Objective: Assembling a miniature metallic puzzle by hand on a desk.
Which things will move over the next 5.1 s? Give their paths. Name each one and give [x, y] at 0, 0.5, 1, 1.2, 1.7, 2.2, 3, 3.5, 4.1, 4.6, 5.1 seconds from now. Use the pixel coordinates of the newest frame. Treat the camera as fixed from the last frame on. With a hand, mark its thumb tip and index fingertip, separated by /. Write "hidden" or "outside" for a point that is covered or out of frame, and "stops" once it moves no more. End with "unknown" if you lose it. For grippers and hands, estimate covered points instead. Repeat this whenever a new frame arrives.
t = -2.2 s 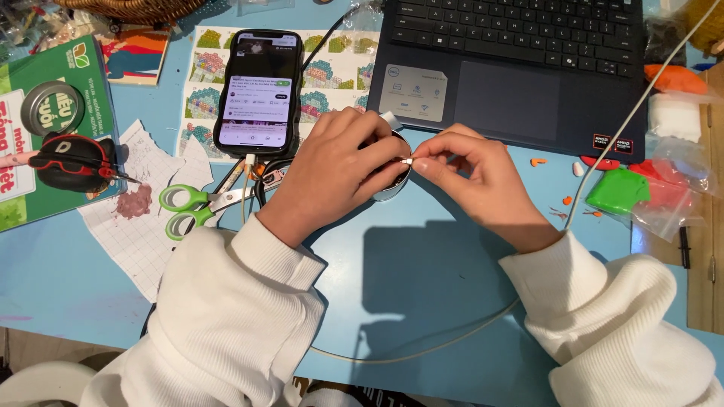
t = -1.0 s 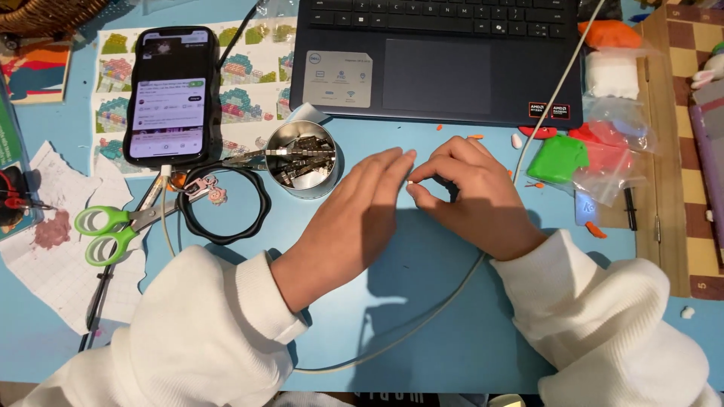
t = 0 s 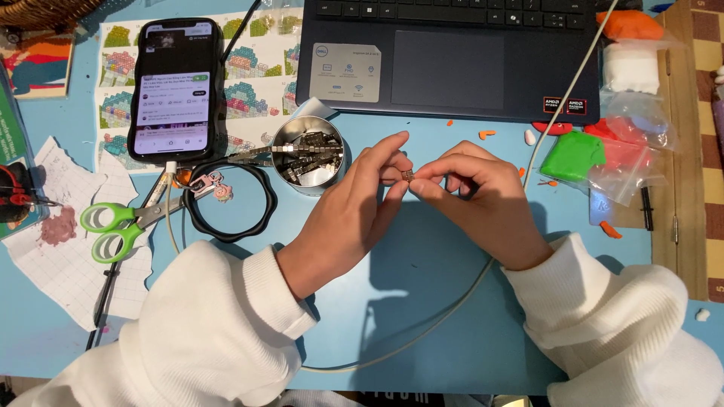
short strip of silver magnet cubes: hidden hidden hidden hidden hidden [317, 151] [432, 164] [441, 161] [451, 168] hidden hidden
left hand: [399, 187]/[403, 140] [407, 194]/[404, 145] [345, 167]/[346, 141] [310, 154]/[309, 131] [313, 159]/[307, 149] [308, 153]/[305, 150] [326, 164]/[317, 136] [415, 213]/[434, 170] [418, 184]/[428, 146] [418, 191]/[442, 168] [396, 188]/[401, 189]
right hand: [418, 184]/[417, 181] [416, 185]/[413, 179] [417, 164]/[420, 162] [421, 169]/[416, 161] [348, 182]/[338, 161] [324, 154]/[329, 148] [437, 171]/[422, 159] [445, 169]/[436, 162] [458, 156]/[445, 157] [440, 181]/[437, 187] [466, 155]/[459, 160]

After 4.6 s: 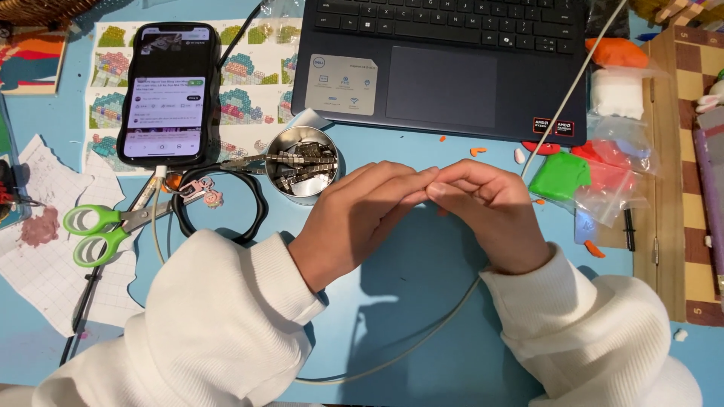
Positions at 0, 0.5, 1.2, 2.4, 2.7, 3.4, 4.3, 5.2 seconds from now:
left hand: [413, 196]/[437, 173] [392, 192]/[396, 193] [405, 187]/[399, 180] [405, 192]/[420, 180] [401, 183]/[417, 183] [402, 178]/[415, 181] [404, 179]/[416, 178] [402, 189]/[410, 183]
right hand: [434, 187]/[431, 192] [460, 162]/[453, 167] [446, 160]/[436, 161] [420, 179]/[420, 173] [418, 178]/[419, 165] [429, 171]/[425, 155] [419, 177]/[420, 163] [426, 173]/[421, 167]

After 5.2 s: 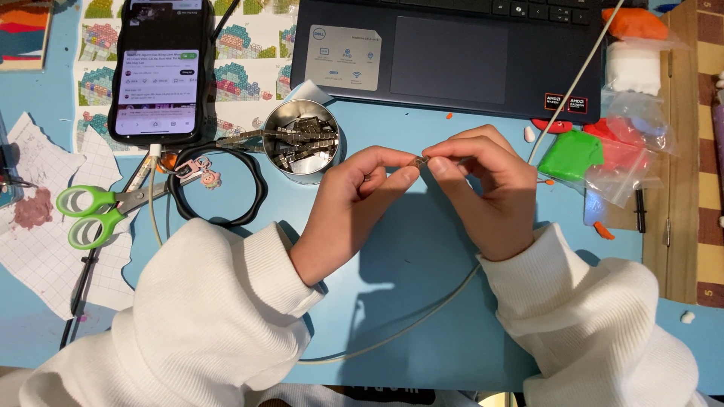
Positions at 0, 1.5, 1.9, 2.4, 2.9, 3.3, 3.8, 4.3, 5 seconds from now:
small silver magnet cube cluster: [421, 162] [419, 163] [419, 164] [419, 166] [418, 163] [418, 161] [419, 162] [418, 162] [390, 141]
left hand: [409, 172]/[417, 166] [415, 181]/[432, 163] [408, 169]/[432, 167] [408, 170]/[426, 160] [405, 168]/[419, 161] [403, 169]/[417, 162] [405, 169]/[417, 163] [403, 166]/[419, 163] [385, 150]/[400, 151]
right hand: [434, 155]/[429, 148] [429, 163]/[430, 151] [425, 171]/[415, 161] [428, 173]/[431, 164] [432, 166]/[434, 160] [426, 167]/[429, 143] [434, 162]/[429, 156] [424, 169]/[425, 152] [425, 168]/[425, 164]

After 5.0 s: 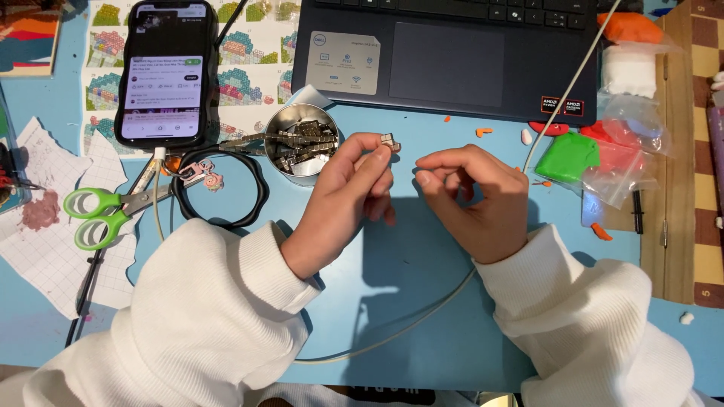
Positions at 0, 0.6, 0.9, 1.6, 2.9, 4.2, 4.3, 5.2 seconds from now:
small silver magnet cube cluster: [389, 142] [386, 155] [384, 153] [387, 152] [396, 153] [405, 158] stops
left hand: [383, 151]/[399, 153] [379, 157]/[398, 166] [376, 159]/[393, 164] [377, 155]/[393, 164] [382, 164]/[396, 166] [397, 171]/[401, 174] stops
right hand: [423, 168]/[423, 165] [401, 185]/[388, 176] [400, 188]/[391, 178] [402, 187]/[405, 186] [405, 189]/[401, 182] [423, 162]/[419, 162] stops

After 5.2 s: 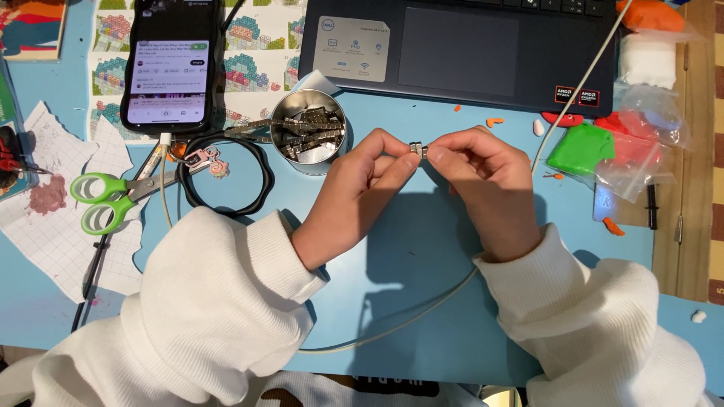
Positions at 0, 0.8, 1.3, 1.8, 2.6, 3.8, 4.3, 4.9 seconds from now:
small silver magnet cube cluster: [417, 149] [416, 146] [408, 136] [414, 135] [407, 137] [418, 152] [420, 151] [415, 147]
left hand: [410, 159]/[413, 163] [409, 157]/[414, 162] [400, 149]/[404, 150] [408, 146]/[406, 157] [401, 145]/[403, 157] [412, 162]/[408, 172] [413, 160]/[407, 172] [411, 152]/[407, 169]
right hand: [433, 149]/[429, 153] [440, 150]/[436, 150] [390, 196]/[398, 174] [389, 191]/[393, 191] [383, 204]/[387, 203] [441, 152]/[430, 150] [442, 151]/[427, 144] [427, 157]/[429, 140]

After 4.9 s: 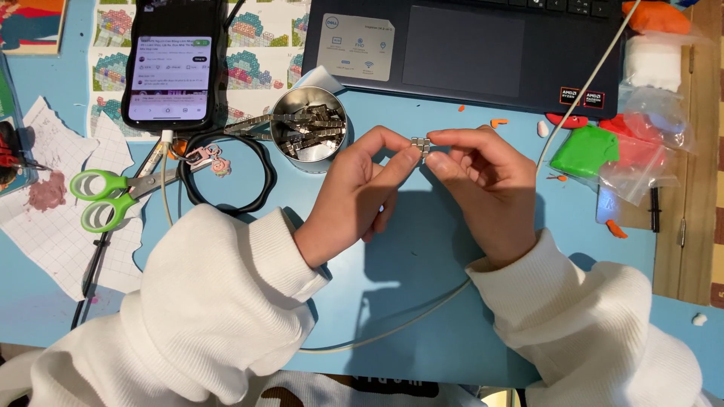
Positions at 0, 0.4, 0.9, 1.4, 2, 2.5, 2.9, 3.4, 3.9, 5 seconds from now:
small silver magnet cube cluster: [421, 147] [421, 147] [433, 154] [435, 157] [430, 163] [433, 163] [428, 158] [430, 156] [434, 161] [407, 162]
left hand: [417, 152]/[412, 169] [422, 158]/[417, 173] [418, 154]/[438, 170] [421, 159]/[443, 175] [416, 150]/[426, 188] [425, 159]/[441, 179] [414, 151]/[440, 175] [417, 152]/[435, 168] [419, 155]/[434, 182] [354, 159]/[398, 153]
right hand: [433, 157]/[434, 140] [428, 163]/[428, 136] [426, 165]/[434, 141] [423, 169]/[435, 144] [418, 176]/[432, 149] [418, 171]/[427, 147] [422, 170]/[426, 143] [425, 165]/[434, 143] [420, 172]/[435, 145] [421, 164]/[419, 142]

